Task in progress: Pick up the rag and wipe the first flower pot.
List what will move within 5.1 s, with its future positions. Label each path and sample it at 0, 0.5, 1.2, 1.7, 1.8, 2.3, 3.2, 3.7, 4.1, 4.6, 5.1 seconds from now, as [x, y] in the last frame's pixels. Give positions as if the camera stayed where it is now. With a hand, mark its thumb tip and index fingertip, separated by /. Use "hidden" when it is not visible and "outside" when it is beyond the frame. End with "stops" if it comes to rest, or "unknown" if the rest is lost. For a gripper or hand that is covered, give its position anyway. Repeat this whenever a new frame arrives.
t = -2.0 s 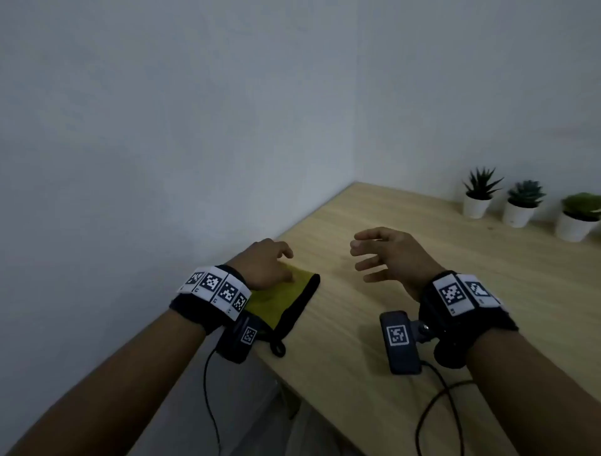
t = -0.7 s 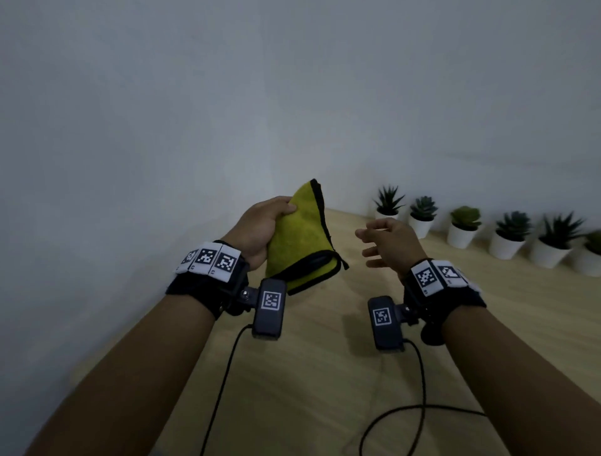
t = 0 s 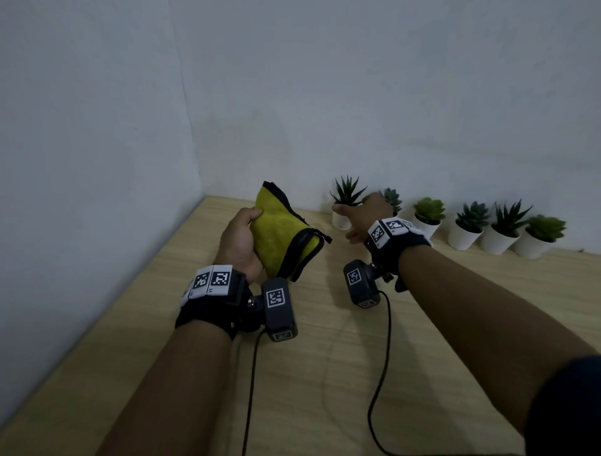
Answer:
yellow rag with black trim: [282, 235] [280, 238] [290, 249] [406, 289] [408, 290] [404, 287] [402, 290] [398, 281] [389, 276] [390, 281] [392, 281]
spiky succulent in white pot: [345, 207] [342, 208] [355, 205] [430, 247] [428, 253] [423, 251] [431, 239] [428, 242] [424, 237] stops
left hand: [263, 210]/[276, 213] [261, 214]/[277, 212] [283, 213]/[300, 220] [411, 251]/[394, 253] [419, 255]/[408, 248] [431, 259]/[423, 251] [431, 263]/[422, 258] [426, 253]/[416, 247] [418, 247]/[406, 243] [420, 253]/[410, 247] [422, 253]/[411, 246]
right hand: [330, 204]/[350, 216] [331, 207]/[355, 201] [360, 202]/[359, 209] [455, 252]/[433, 249] [455, 255]/[431, 251] [447, 250]/[419, 247] [455, 242]/[431, 242] [454, 242]/[432, 243] [449, 236]/[426, 234] [452, 237]/[428, 233] [454, 237]/[426, 234]

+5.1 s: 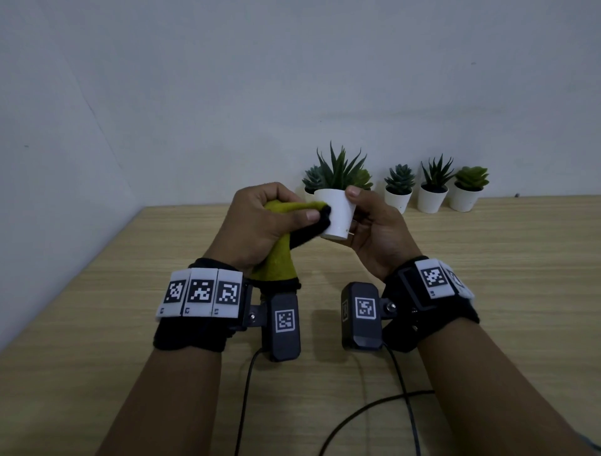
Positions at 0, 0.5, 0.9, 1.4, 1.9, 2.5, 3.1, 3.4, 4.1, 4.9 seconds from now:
left hand: [313, 214]/[300, 209] [313, 206]/[301, 200] [314, 211]/[304, 202] [321, 216]/[310, 208] [323, 225]/[311, 215] [315, 214]/[304, 207] [306, 204]/[295, 196] [314, 214]/[303, 206] [306, 207]/[294, 200] [311, 219]/[299, 210]
right hand: [343, 194]/[329, 199] [341, 196]/[330, 199] [342, 194]/[330, 197] [337, 192]/[330, 199] [332, 195]/[331, 201] [346, 182]/[330, 193] [338, 195]/[328, 198] [342, 191]/[330, 193] [347, 190]/[329, 193] [347, 190]/[330, 191]

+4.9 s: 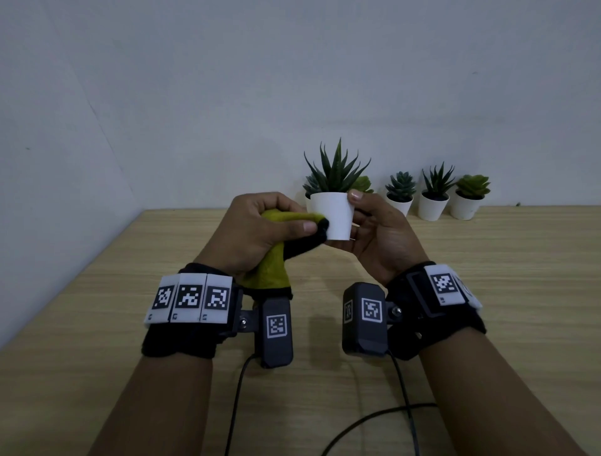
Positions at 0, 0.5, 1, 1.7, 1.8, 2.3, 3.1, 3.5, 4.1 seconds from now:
left hand: [313, 227]/[301, 217] [317, 230]/[307, 220] [305, 214]/[296, 208] [306, 213]/[296, 207] [305, 211]/[294, 205] [314, 229]/[304, 221] [304, 209]/[295, 204] [310, 212]/[297, 207] [299, 208]/[289, 203]

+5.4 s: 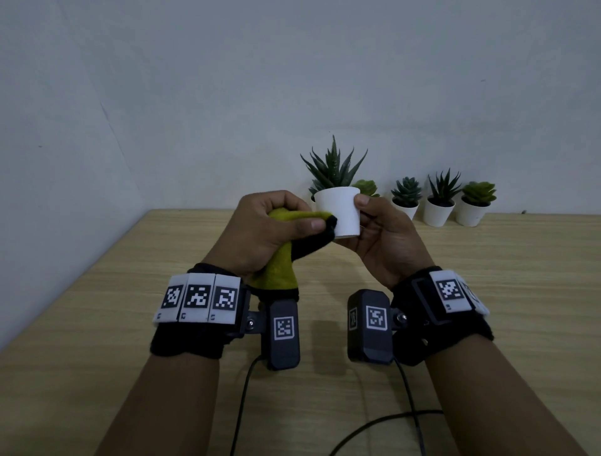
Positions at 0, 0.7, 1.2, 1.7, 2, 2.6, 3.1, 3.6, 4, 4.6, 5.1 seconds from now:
yellow rag with black trim: [284, 252] [280, 245] [285, 246] [282, 243] [282, 243] [308, 250] [305, 248] [306, 232] [302, 234] [301, 234] [299, 244]
spiky succulent in white pot: [336, 197] [330, 202] [337, 198] [333, 195] [357, 184] [369, 183] [364, 184] [360, 188] stops
left hand: [321, 219]/[309, 215] [310, 211]/[298, 206] [318, 213]/[306, 209] [310, 205]/[300, 203] [309, 202]/[296, 198] [338, 207]/[323, 207] [332, 200]/[319, 198] [322, 187]/[308, 186] [321, 191]/[307, 191] [316, 190]/[304, 191] [324, 199]/[310, 198]
right hand: [354, 198]/[335, 200] [344, 205]/[329, 203] [357, 202]/[334, 200] [354, 199]/[334, 198] [370, 188]/[351, 186] [383, 187]/[352, 183] [371, 188]/[350, 183] [368, 193]/[348, 185] stops

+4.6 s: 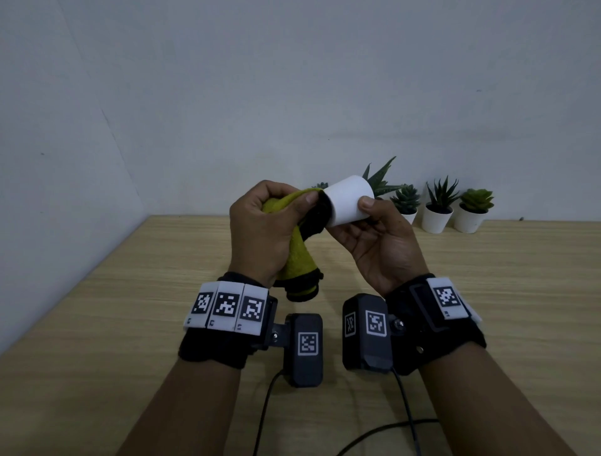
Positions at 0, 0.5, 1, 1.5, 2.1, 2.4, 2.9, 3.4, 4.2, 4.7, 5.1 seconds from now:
yellow rag with black trim: [299, 243] [297, 253] [297, 249] [292, 250] [289, 251] [291, 258] [287, 248] [285, 255] [283, 250] [290, 247] [280, 245]
spiky succulent in white pot: [354, 196] [355, 194] [351, 197] [349, 196] [346, 204] [337, 196] [336, 201] [335, 197] [334, 199] [332, 199] [328, 202]
left hand: [314, 199]/[301, 200] [321, 208]/[308, 207] [319, 204]/[304, 205] [309, 202]/[295, 205] [307, 206]/[296, 204] [320, 215]/[308, 214] [307, 203]/[297, 204] [311, 210]/[301, 211] [307, 205]/[296, 206] [314, 205]/[295, 204] [300, 199]/[286, 200]
right hand: [361, 201]/[345, 193] [364, 201]/[346, 194] [358, 204]/[341, 197] [358, 203]/[344, 196] [357, 216]/[343, 207] [352, 205]/[335, 199] [353, 203]/[331, 201] [354, 201]/[329, 199] [352, 199]/[326, 200] [345, 200]/[330, 201] [342, 204]/[326, 204]

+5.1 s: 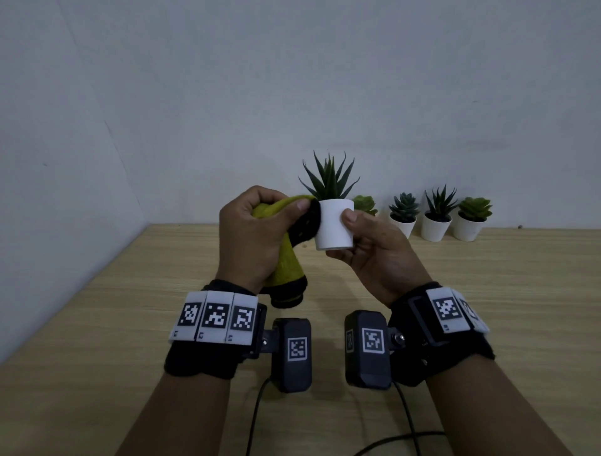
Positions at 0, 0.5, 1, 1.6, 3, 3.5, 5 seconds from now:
yellow rag with black trim: [287, 251] [287, 262] [286, 257] [290, 260] [300, 264] [294, 257] [343, 243]
spiky succulent in white pot: [333, 210] [333, 202] [337, 206] [346, 198] [342, 198] [306, 179] [314, 175]
left hand: [307, 206]/[293, 208] [319, 224]/[305, 222] [311, 214]/[299, 213] [326, 229]/[307, 222] [315, 197]/[329, 215] [307, 195]/[309, 204] [305, 192]/[296, 177]
right hand: [348, 212]/[331, 211] [353, 207]/[336, 206] [350, 207]/[332, 209] [358, 204]/[342, 206] [359, 206]/[341, 203] [328, 217]/[316, 212] [334, 203]/[343, 187]

